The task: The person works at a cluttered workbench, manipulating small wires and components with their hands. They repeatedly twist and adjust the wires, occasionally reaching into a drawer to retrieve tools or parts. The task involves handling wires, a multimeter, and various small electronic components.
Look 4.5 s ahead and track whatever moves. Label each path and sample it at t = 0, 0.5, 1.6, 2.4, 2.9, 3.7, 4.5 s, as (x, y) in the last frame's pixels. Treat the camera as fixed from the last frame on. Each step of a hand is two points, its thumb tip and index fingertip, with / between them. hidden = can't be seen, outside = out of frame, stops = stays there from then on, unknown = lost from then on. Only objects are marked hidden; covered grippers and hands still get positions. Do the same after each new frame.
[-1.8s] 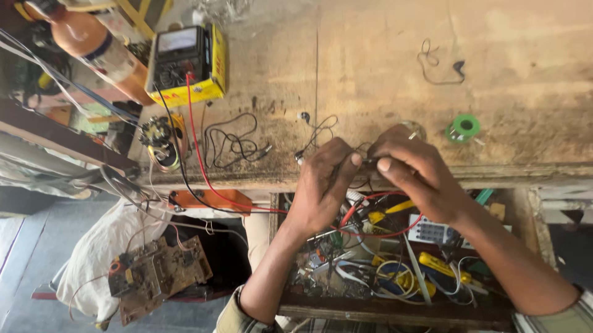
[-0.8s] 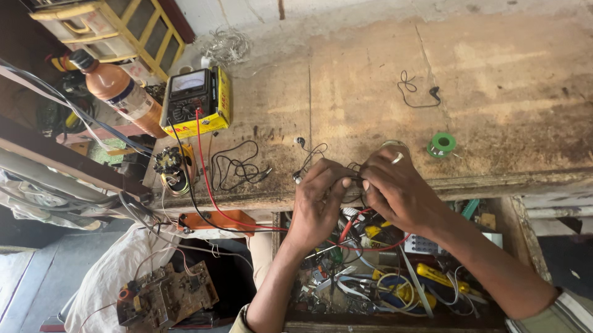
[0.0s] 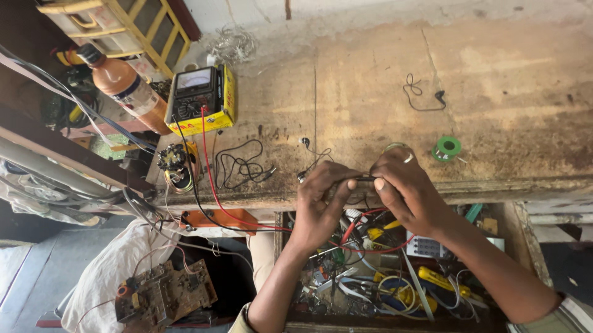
right hand: (377, 181)/(375, 179) (374, 179)/(373, 179) (371, 176)/(369, 168) (372, 176)/(370, 172) (375, 177)/(369, 170) stops

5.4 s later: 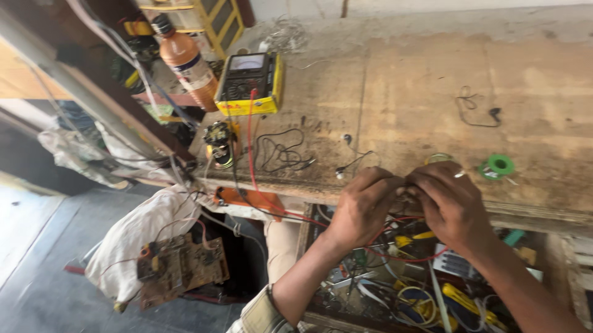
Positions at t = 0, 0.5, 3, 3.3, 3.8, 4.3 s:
black wired earphones: (406, 183) (404, 192) hidden (396, 210) (345, 204) (340, 200)
left hand: (395, 192)/(401, 180) (415, 205)/(400, 179) (407, 211)/(404, 204) (379, 216)/(382, 209) (329, 192)/(331, 197) (327, 188)/(328, 199)

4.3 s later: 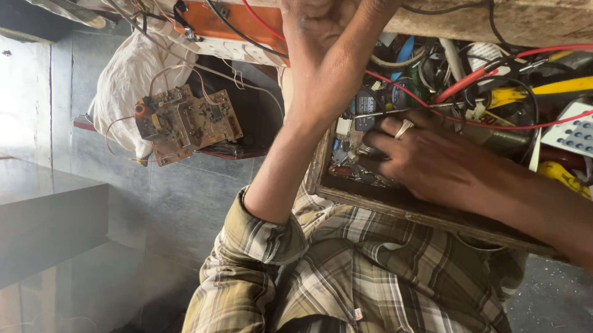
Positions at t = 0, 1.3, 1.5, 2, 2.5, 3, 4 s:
left hand: outside/(388, 13) outside/(364, 32) outside/(367, 18) (375, 3)/(363, 24) (375, 6)/(367, 22) outside/(361, 20) outside/(364, 21)
right hand: (405, 168)/(405, 171) (423, 170)/(392, 163) (391, 174)/(354, 170) (402, 175)/(369, 177) (390, 170)/(385, 178) (413, 161)/(390, 163) (387, 164)/(388, 167)

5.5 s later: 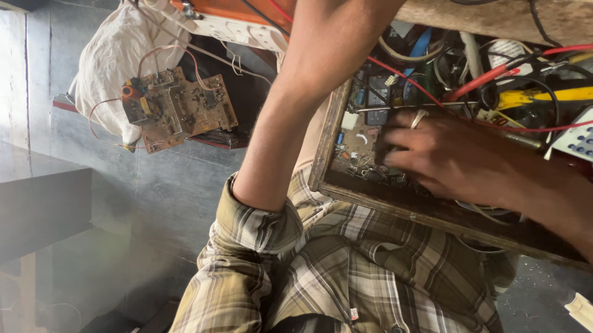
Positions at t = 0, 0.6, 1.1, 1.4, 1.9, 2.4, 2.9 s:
black wired earphones: hidden (460, 7) outside outside outside outside outside
grey remote with blue buttons: (576, 136) (576, 136) (576, 136) (576, 136) (576, 136) (582, 100) outside
yellow and black screwdriver: (542, 97) (542, 97) (542, 97) (542, 97) (542, 97) (532, 80) (534, 72)
yellow utility knife: (570, 181) (570, 181) (570, 181) (570, 181) (530, 186) (495, 191) (507, 179)
green-handled wire stripper: hidden hidden hidden hidden outside (498, 114) (501, 113)
left hand: outside/(385, 5) outside outside outside outside outside outside
right hand: (421, 168)/(390, 159) (459, 153)/(423, 144) (563, 177)/(547, 163) (580, 216)/(566, 194) (530, 190)/outside (444, 161)/(474, 109) (446, 183)/(459, 154)

